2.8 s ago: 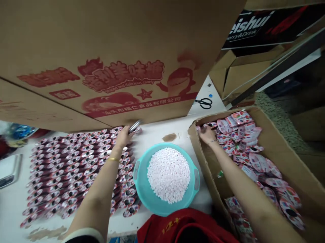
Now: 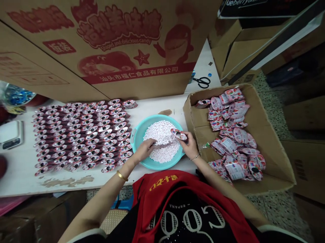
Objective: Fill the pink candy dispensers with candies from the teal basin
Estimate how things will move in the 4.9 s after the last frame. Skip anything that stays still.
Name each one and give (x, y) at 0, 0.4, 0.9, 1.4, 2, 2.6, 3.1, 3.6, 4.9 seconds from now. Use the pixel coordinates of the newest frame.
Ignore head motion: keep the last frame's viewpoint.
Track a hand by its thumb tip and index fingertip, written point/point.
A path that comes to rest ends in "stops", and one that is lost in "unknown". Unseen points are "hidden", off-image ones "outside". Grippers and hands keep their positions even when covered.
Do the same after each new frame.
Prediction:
metal scoop: (161, 142) (159, 141) (172, 134) (134, 105) (158, 129) (160, 142) (161, 140) (159, 138) (169, 138)
pink candy dispenser: (179, 135) (169, 141) (169, 140) (131, 109) (131, 106) stops
pink candy dispenser: (203, 103) (203, 103) (203, 103) (200, 104) (210, 112) (179, 141) (167, 142) (179, 136) (166, 145)
left hand: (156, 146)/(158, 143) (153, 143)/(154, 143) (164, 140)/(166, 132) (132, 110)/(131, 107) (151, 134)/(155, 131) (154, 147)/(157, 142) (156, 145)/(160, 145) (154, 141)/(158, 138) (162, 148)/(164, 138)
right hand: (179, 139)/(181, 133) (174, 144)/(170, 137) (169, 141)/(167, 134) (194, 106)/(201, 101) (205, 113)/(214, 107) (178, 145)/(177, 138) (168, 145)/(166, 139) (178, 139)/(179, 133) (167, 147)/(165, 140)

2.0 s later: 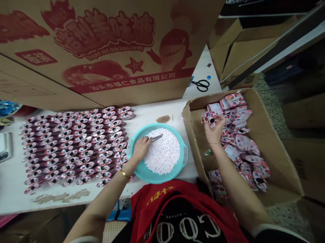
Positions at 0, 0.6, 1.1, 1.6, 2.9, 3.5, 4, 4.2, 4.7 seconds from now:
metal scoop: (156, 138) (159, 154) (160, 154) (157, 147) (168, 151) (143, 122) (128, 116) (147, 131) (162, 156)
pink candy dispenser: (211, 120) (179, 154) (166, 153) (179, 147) (166, 158) (146, 126) (130, 119) stops
pink candy dispenser: hidden hidden hidden hidden hidden (237, 112) (213, 127) (201, 135) (187, 153)
left hand: (149, 144)/(153, 140) (153, 159)/(155, 154) (154, 161)/(159, 160) (152, 151)/(156, 148) (161, 163)/(163, 151) (143, 131)/(141, 126) (130, 123)/(126, 118) (139, 137)/(141, 132) (159, 161)/(164, 157)
right hand: (206, 121)/(215, 114) (179, 157)/(177, 150) (168, 157)/(166, 151) (178, 150)/(178, 144) (167, 159)/(165, 152) (228, 113)/(245, 108) unknown

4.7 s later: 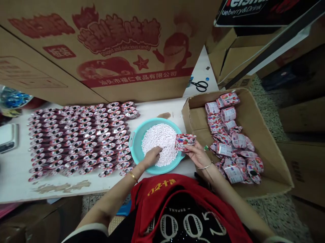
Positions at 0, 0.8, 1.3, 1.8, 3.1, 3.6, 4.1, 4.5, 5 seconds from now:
metal scoop: (161, 149) (163, 143) (160, 148) (159, 145) (136, 116) (154, 130) (163, 148) (161, 145) (158, 134)
pink candy dispenser: (185, 142) (170, 144) (177, 139) (172, 141) (136, 121) (133, 118) stops
pink candy dispenser: (229, 113) (229, 113) (229, 113) (229, 113) (225, 111) (205, 129) (184, 141) (172, 143) (173, 141)
left hand: (159, 154)/(164, 150) (156, 148)/(158, 148) (157, 152)/(161, 150) (152, 150)/(154, 146) (137, 120)/(134, 118) (148, 134)/(151, 132) (160, 151)/(163, 147) (154, 148)/(157, 145) (151, 139)/(153, 137)
right hand: (185, 145)/(186, 137) (173, 148)/(169, 140) (175, 143)/(177, 136) (175, 145)/(172, 137) (217, 112)/(227, 112) (215, 125)/(203, 121) (181, 145)/(184, 138) (174, 147)/(172, 140) (174, 144)/(173, 137)

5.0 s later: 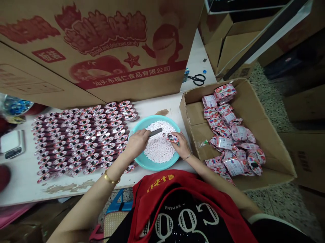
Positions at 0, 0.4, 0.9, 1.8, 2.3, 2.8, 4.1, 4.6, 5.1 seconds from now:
metal scoop: (155, 132) (163, 145) (159, 142) (163, 131) (132, 117) (151, 131) (161, 144) (155, 143) (160, 144)
pink candy dispenser: (171, 138) (175, 135) (171, 140) (165, 137) (133, 121) stops
pink candy dispenser: (225, 92) (225, 92) (225, 92) (225, 92) (221, 90) hidden (169, 143) (173, 138) (176, 137)
left hand: (149, 137)/(151, 134) (160, 150)/(165, 147) (153, 148)/(155, 144) (156, 137)/(157, 131) (133, 121)/(131, 119) (145, 134)/(146, 131) (151, 148)/(154, 149) (152, 146)/(155, 144) (154, 148)/(157, 144)
right hand: (172, 141)/(170, 134) (172, 138)/(174, 132) (173, 143)/(169, 135) (167, 138)/(167, 127) (215, 91)/(232, 83) unknown

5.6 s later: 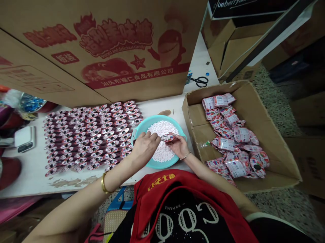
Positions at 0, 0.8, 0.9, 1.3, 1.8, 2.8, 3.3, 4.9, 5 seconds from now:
metal scoop: (164, 137) (112, 178) (108, 180) (91, 173) (139, 151) (155, 136) (158, 137) (175, 142) (175, 140)
pink candy dispenser: (169, 138) (103, 185) (98, 189) (81, 182) hidden hidden hidden hidden hidden
pink candy dispenser: hidden hidden hidden hidden hidden hidden (268, 144) (196, 132) (197, 131)
teal basin of candies: (159, 142) (159, 142) (159, 142) (159, 142) (155, 143) (179, 133) (183, 134) (177, 140) (177, 140)
left hand: (155, 141)/(156, 142) (108, 184)/(109, 177) (103, 187)/(105, 180) (94, 177)/(92, 173) (144, 152)/(140, 149) (164, 141)/(157, 138) (164, 143)/(158, 138) (174, 145)/(180, 142) (173, 144)/(179, 140)
right hand: (176, 135)/(171, 132) (162, 143)/(163, 139) (163, 142)/(165, 139) (181, 142)/(184, 135) (200, 147)/(201, 138) unknown

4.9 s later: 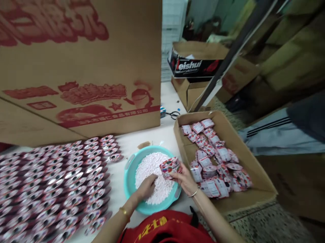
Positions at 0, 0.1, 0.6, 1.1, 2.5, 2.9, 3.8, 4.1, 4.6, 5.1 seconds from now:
metal scoop: (156, 178) (156, 176) (149, 174) (155, 174) (159, 175) (165, 176) (118, 155) (153, 161) (160, 181) (157, 172)
pink candy dispenser: (171, 167) (172, 166) (165, 170) (162, 174) (164, 176) (163, 182) (118, 161) stops
pink candy dispenser: hidden hidden hidden hidden hidden hidden (201, 165) (200, 166) (177, 169) (165, 172)
left hand: (154, 183)/(161, 178) (154, 181)/(160, 175) (142, 180)/(148, 173) (146, 176)/(150, 176) (150, 180)/(155, 177) (158, 184)/(161, 173) (121, 163)/(118, 157) (147, 168)/(152, 164) (154, 187)/(159, 181) (149, 179)/(155, 174)
right hand: (171, 173)/(173, 162) (171, 172)/(174, 162) (167, 175)/(168, 168) (166, 178)/(163, 170) (169, 179)/(165, 171) (163, 181)/(162, 174) (200, 169)/(204, 156) (206, 167)/(199, 158) (180, 169)/(180, 167) (163, 174)/(167, 166)

